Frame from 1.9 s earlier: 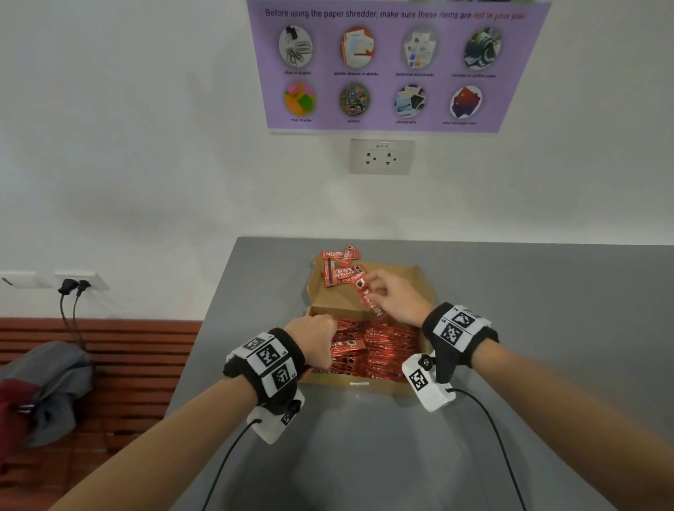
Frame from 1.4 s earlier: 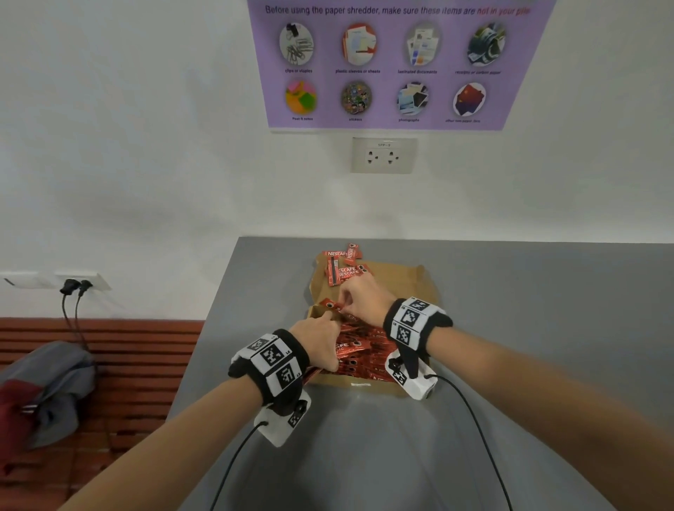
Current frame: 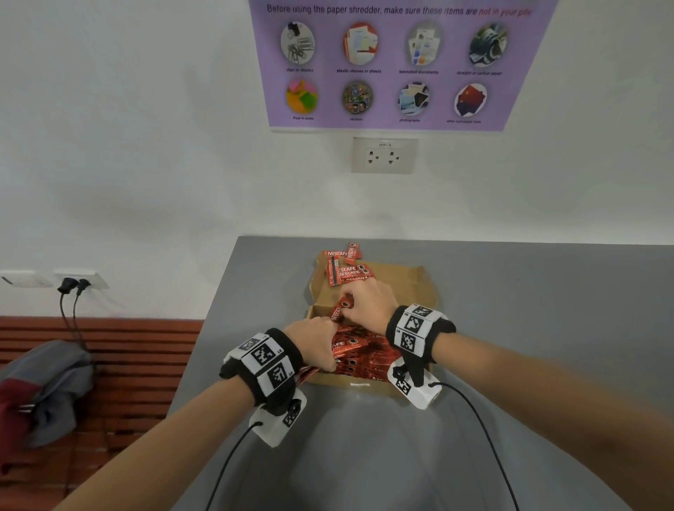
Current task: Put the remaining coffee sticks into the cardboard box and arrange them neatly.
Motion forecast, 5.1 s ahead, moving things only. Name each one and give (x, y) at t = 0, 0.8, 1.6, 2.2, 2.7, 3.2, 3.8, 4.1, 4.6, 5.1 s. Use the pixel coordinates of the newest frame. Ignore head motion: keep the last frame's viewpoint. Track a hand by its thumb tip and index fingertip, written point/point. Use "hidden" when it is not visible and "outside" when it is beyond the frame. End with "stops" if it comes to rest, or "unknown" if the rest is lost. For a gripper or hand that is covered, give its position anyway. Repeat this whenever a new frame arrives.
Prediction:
bunch of red coffee sticks: (333, 349) (333, 349) (332, 340) (305, 300) (301, 320) (303, 315) (302, 294) (306, 293) (299, 294) (295, 294)
left hand: (337, 368)/(341, 338) (335, 369)/(342, 337) (338, 353)/(344, 314) (319, 300)/(312, 287) (315, 328)/(310, 325) (316, 317)/(308, 314) (312, 296)/(304, 294) (316, 299)/(310, 292) (309, 296)/(300, 293) (306, 299)/(299, 292)
right hand: (343, 307)/(343, 307) (348, 313)/(346, 315) (358, 311)/(354, 314) (370, 306)/(368, 306) (369, 311)/(361, 310) (356, 309)/(348, 313) (331, 267)/(345, 270) (327, 278)/(336, 280) (322, 278)/(330, 274) (321, 276)/(331, 272)

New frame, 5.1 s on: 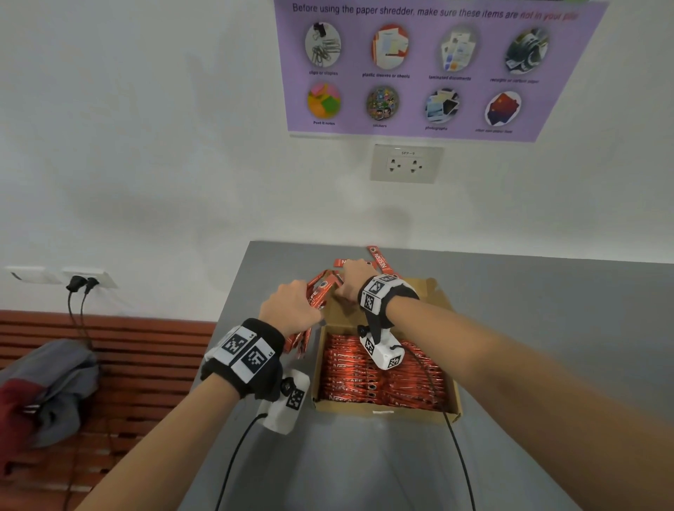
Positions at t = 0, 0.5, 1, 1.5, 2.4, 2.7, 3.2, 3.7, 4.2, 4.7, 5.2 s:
bunch of red coffee sticks: (310, 308) (305, 320) (318, 331) (315, 331) (318, 327) (317, 329) (312, 330) (305, 325) (309, 327) (321, 331) (316, 332)
red coffee stick: hidden (359, 291) (358, 344) stops
red coffee stick: hidden hidden hidden hidden (362, 322) (358, 333) (358, 341) (353, 348) stops
left hand: (321, 313)/(314, 306) (322, 323)/(313, 321) (337, 334)/(330, 327) (338, 334)/(328, 324) (350, 296)/(341, 299) (349, 309)/(341, 302) (337, 320)/(331, 312) (331, 312)/(323, 307) (337, 314)/(330, 307) (341, 298)/(343, 302) (337, 315)/(334, 311)
right hand: (336, 287)/(346, 284) (362, 290)/(361, 294) (363, 339)/(363, 337) (357, 339)/(361, 336) (356, 326)/(362, 321) (356, 334)/(354, 325) (366, 335)/(363, 330) (362, 342)/(362, 342) (359, 353)/(362, 343) (344, 329)/(343, 328) (357, 328)/(357, 330)

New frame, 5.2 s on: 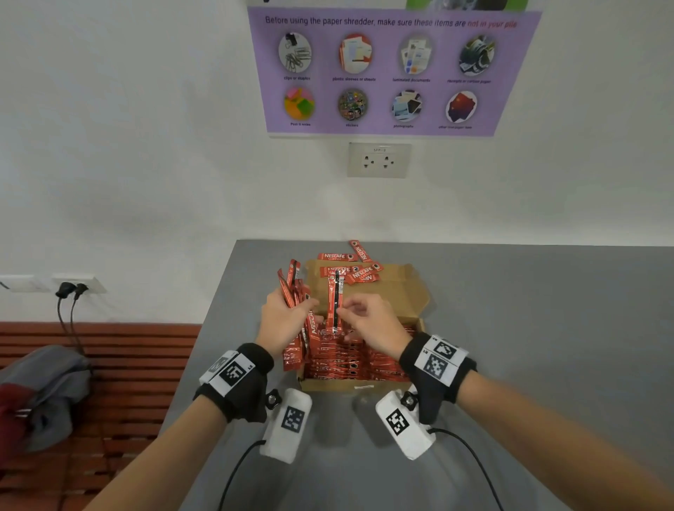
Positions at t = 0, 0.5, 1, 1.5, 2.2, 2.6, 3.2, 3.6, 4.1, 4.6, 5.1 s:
bunch of red coffee sticks: (298, 315) (298, 315) (297, 319) (303, 318) (293, 302) (294, 303) (294, 304) (294, 305) (294, 307) (300, 317) (298, 320)
red coffee stick: (335, 301) (346, 302) (339, 315) (341, 319) (342, 338) (336, 340) (335, 343) (336, 342) (331, 347) (336, 342) (336, 342)
left hand: (317, 298)/(315, 295) (319, 293)/(318, 290) (321, 295)/(319, 297) (333, 318)/(330, 304) (317, 295)/(311, 274) (320, 296)/(314, 275) (320, 298)/(314, 279) (322, 299)/(315, 278) (322, 301)/(316, 282) (327, 301)/(324, 293) (320, 292)/(323, 295)
right hand: (336, 309)/(336, 312) (344, 327)/(352, 326) (345, 319)/(339, 316) (364, 314)/(346, 280) (354, 337)/(356, 335) (343, 332)/(345, 332) (342, 340)/(346, 338) (346, 336)/(347, 338) (337, 358)/(343, 345) (328, 306)/(327, 302) (329, 314)/(332, 307)

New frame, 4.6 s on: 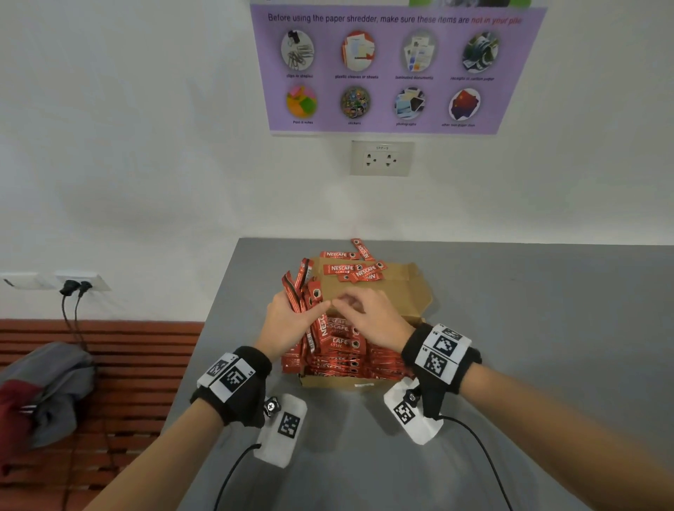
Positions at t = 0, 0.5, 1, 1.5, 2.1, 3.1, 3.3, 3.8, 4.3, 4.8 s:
red coffee stick: hidden (331, 307) (352, 300) (343, 345) (338, 350) stops
left hand: (329, 298)/(326, 291) (323, 290)/(325, 293) (341, 317)/(333, 305) (321, 308)/(312, 306) (322, 311)/(314, 302) (320, 310)/(313, 299) (321, 308)/(314, 299) (323, 308)/(317, 300) (323, 308)/(316, 299) (326, 320)/(324, 316)
right hand: (330, 304)/(329, 300) (331, 312)/(334, 305) (348, 299)/(356, 271) (354, 348)/(356, 346) (349, 345)/(349, 344) (342, 330)/(340, 315) (337, 330)/(332, 320) (363, 324)/(358, 327) (350, 360)/(349, 346) (368, 343)/(362, 342)

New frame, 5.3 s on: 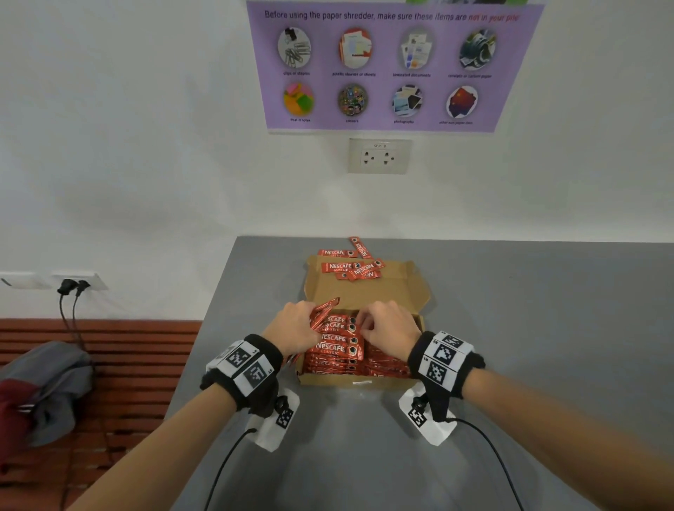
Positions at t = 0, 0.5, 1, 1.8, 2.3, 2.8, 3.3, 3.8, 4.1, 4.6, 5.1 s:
bunch of red coffee sticks: (311, 323) (306, 313) (293, 314) (284, 316) (291, 328) (292, 327) (295, 319) (291, 319) (299, 319) (297, 320) (276, 319)
red coffee stick: hidden (327, 314) (341, 303) (339, 324) (335, 362) stops
red coffee stick: hidden hidden hidden hidden hidden hidden hidden (334, 315) (329, 310) (343, 336) (338, 353)
left hand: (329, 336)/(325, 319) (326, 282)/(321, 302) (318, 290)/(317, 290) (311, 308)/(308, 305) (313, 329)/(306, 317) (313, 326)/(307, 315) (324, 298)/(319, 306) (318, 291)/(322, 306) (333, 309)/(328, 298) (330, 308)/(326, 301) (300, 304)/(298, 305)
right hand: (360, 330)/(354, 326) (329, 308)/(330, 309) (340, 313)/(340, 315) (344, 323)/(345, 317) (331, 355)/(332, 353) (336, 371)/(338, 361) (327, 316)/(328, 309) (343, 313)/(344, 314) (348, 301)/(342, 276) (333, 329)/(329, 326) (340, 349)/(340, 346)

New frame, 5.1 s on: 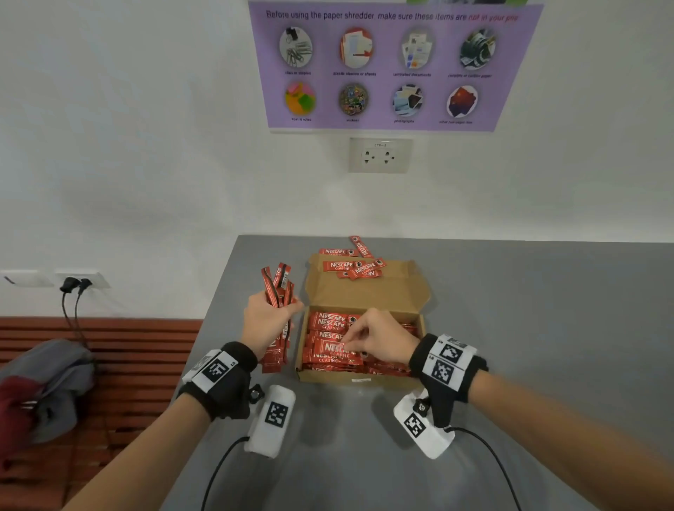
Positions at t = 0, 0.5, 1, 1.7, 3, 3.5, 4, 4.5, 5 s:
bunch of red coffee sticks: (277, 316) (284, 318) (284, 318) (299, 322) (313, 320) (313, 321) (309, 322) (311, 315) (316, 309)
red coffee stick: (338, 350) (333, 364) stops
red coffee stick: hidden hidden hidden (338, 311) (378, 313) (388, 321) (388, 320) hidden hidden
left hand: (301, 302)/(299, 302) (309, 303)/(306, 303) (309, 297)/(306, 302) (324, 291)/(329, 307) (343, 309)/(338, 302) (342, 308)/(335, 301) (331, 289)/(336, 304) (326, 279)/(336, 297) (346, 302)/(340, 299)
right hand: (340, 347)/(340, 343) (330, 362)/(335, 358) (331, 322)/(335, 325) (349, 318)/(352, 318) (376, 313)/(376, 307) (384, 314)/(382, 312) (365, 307)/(370, 308) (352, 312)/(359, 309) (362, 287)/(359, 291)

